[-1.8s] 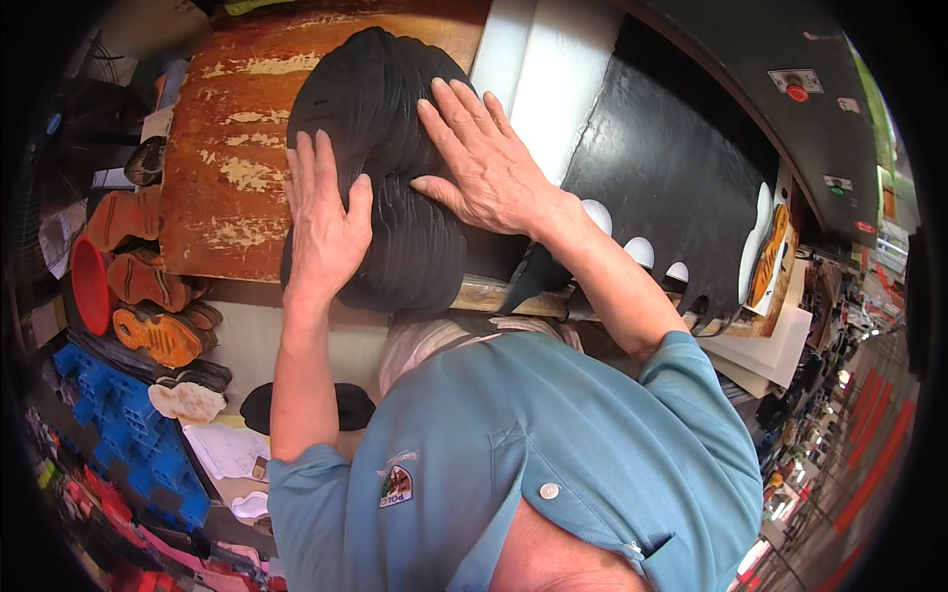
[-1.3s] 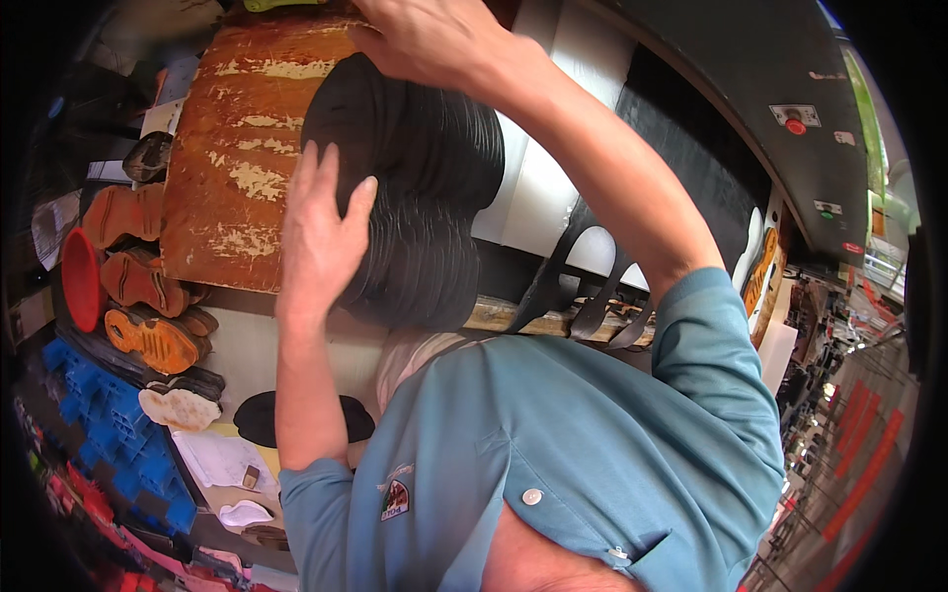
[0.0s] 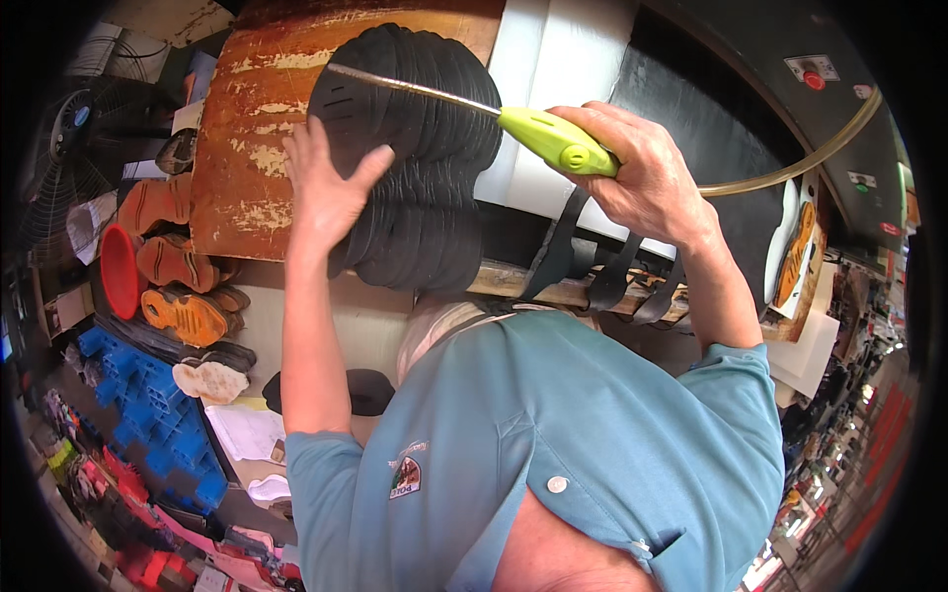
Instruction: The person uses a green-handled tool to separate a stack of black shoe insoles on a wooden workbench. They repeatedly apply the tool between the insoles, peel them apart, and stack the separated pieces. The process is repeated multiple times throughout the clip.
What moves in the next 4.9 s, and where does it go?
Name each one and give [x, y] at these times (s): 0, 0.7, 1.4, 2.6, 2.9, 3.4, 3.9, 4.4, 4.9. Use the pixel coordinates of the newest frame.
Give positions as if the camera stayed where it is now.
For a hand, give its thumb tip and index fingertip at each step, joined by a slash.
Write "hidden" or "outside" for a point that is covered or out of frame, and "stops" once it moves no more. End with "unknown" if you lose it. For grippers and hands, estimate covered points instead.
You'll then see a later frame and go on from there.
green-handled air gun with hose: [555, 142] [568, 154] [589, 176] [606, 165] [580, 197] [590, 172] [570, 159] [569, 166] [591, 172]
left hand: [383, 149]/[310, 116] [389, 175]/[338, 131] [348, 174]/[339, 128] [348, 141]/[337, 105] [343, 137]/[334, 102] [330, 140]/[316, 103] [314, 134]/[297, 102] [328, 136]/[293, 101] [320, 136]/[276, 101]
right hand: [568, 164]/[548, 118] [589, 175]/[569, 127] [605, 189]/[593, 147] [618, 189]/[611, 147] [595, 213]/[597, 192] [607, 187]/[605, 175] [586, 165]/[591, 154] [585, 167]/[595, 156] [603, 183]/[606, 171]

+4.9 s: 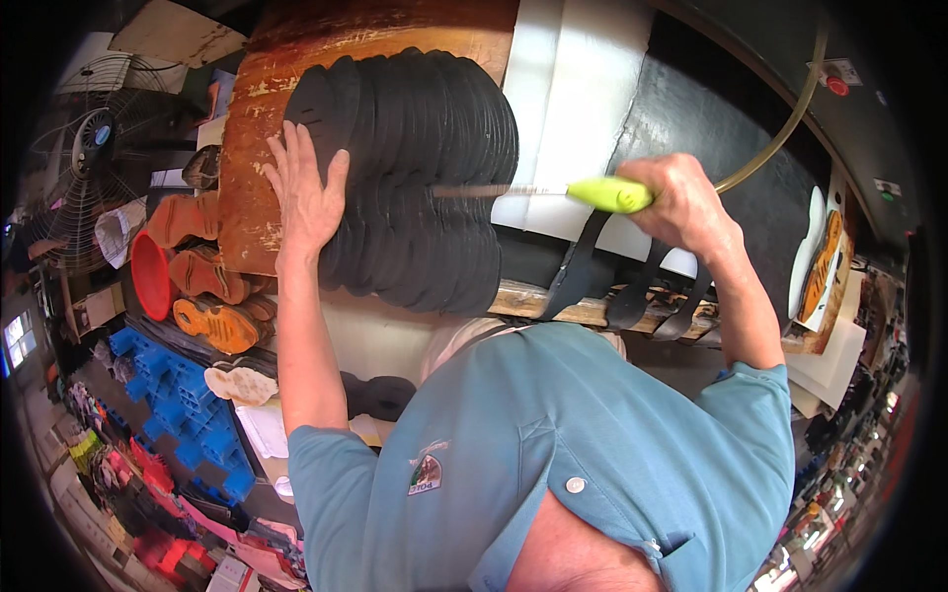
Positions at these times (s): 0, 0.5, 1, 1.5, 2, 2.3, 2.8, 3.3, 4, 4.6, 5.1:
stack of black insoles: [407, 181] [404, 181] [398, 180] [395, 176] [394, 175] [394, 175] [387, 174] [386, 176] [385, 177] hidden hidden
green-handled air gun with hose: [607, 194] [615, 168] [607, 192] [602, 201] [607, 200] [615, 195] [646, 173] [643, 196] [647, 182] [635, 218] [665, 204]
right hand: [622, 201]/[625, 188] [624, 191]/[624, 178] [624, 196]/[624, 187] [618, 196]/[623, 188] [628, 204]/[624, 192] [631, 200]/[631, 189] [645, 192]/[648, 183] [650, 210]/[655, 203] [641, 206]/[650, 200] [663, 213]/[658, 202] [659, 212]/[671, 205]

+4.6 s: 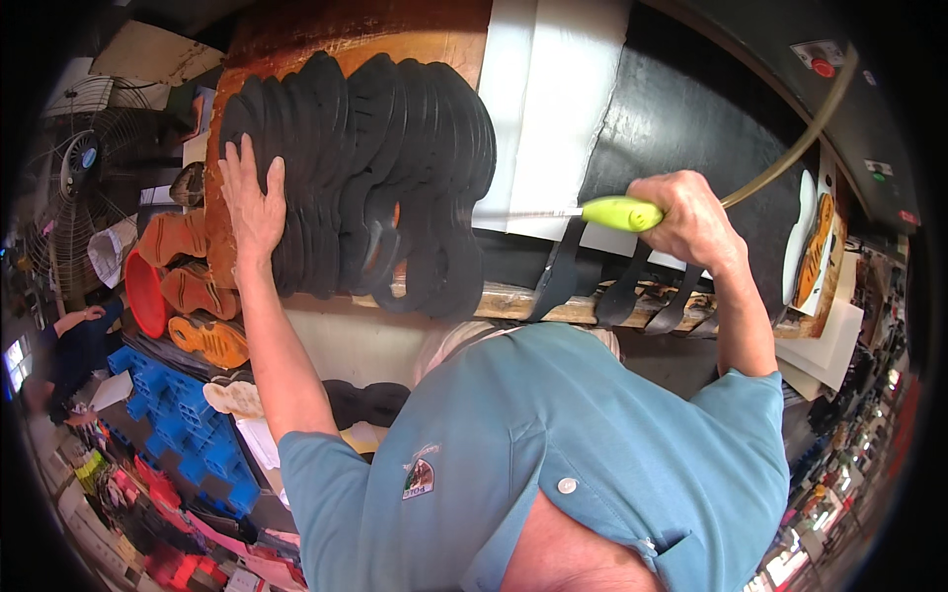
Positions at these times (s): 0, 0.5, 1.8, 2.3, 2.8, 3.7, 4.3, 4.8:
green-handled air gun with hose: [619, 213] [649, 198] [624, 223] [526, 171] [422, 127] [472, 131] [506, 154] [503, 193]
right hand: [648, 206]/[642, 196] [644, 206]/[656, 199] [642, 222]/[648, 215] [541, 185]/[546, 172] [434, 145]/[442, 132] [471, 135]/[484, 121] [522, 156]/[525, 148] [530, 197]/[527, 186]

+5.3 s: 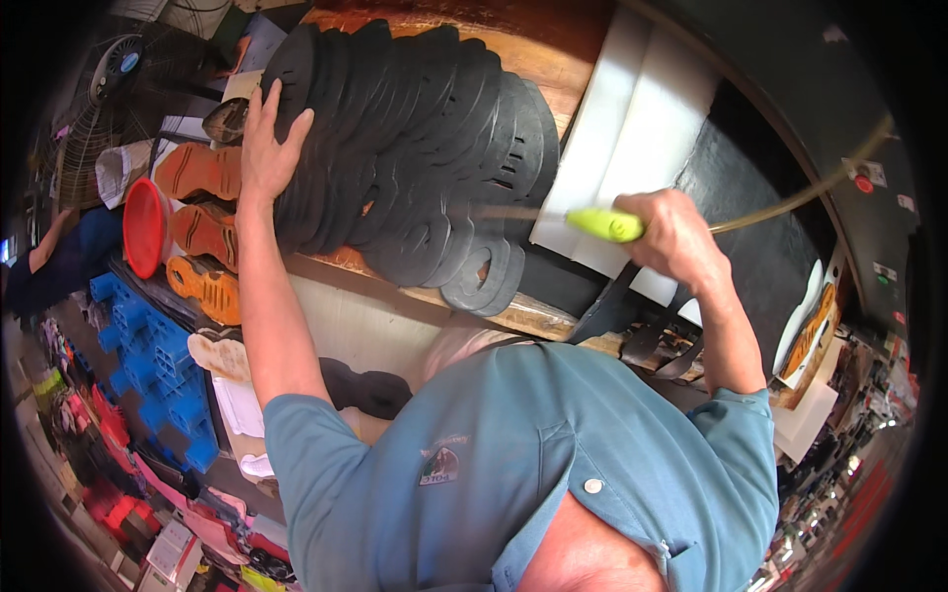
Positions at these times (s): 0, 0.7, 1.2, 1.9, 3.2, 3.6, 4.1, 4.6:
stack of black insoles: [403, 163] [397, 154] [378, 146] [377, 145] [378, 138] [374, 138] [367, 144] [369, 147]
green-handled air gun with hose: [604, 225] [644, 209] [658, 251] [658, 254] [474, 110] [516, 103] [483, 122] [553, 156]
left hand: [307, 113]/[275, 80] [302, 114]/[273, 80] [301, 114]/[273, 82] [301, 114]/[272, 81] [275, 100]/[257, 84] [274, 100]/[255, 86] [259, 101]/[249, 94] [276, 100]/[253, 89]
right hand: [624, 233]/[621, 223] [652, 226]/[662, 222] [677, 254]/[688, 251] [679, 261]/[691, 262] [490, 110]/[507, 101] [518, 128]/[530, 118] [502, 135]/[511, 122] [572, 154]/[572, 146]

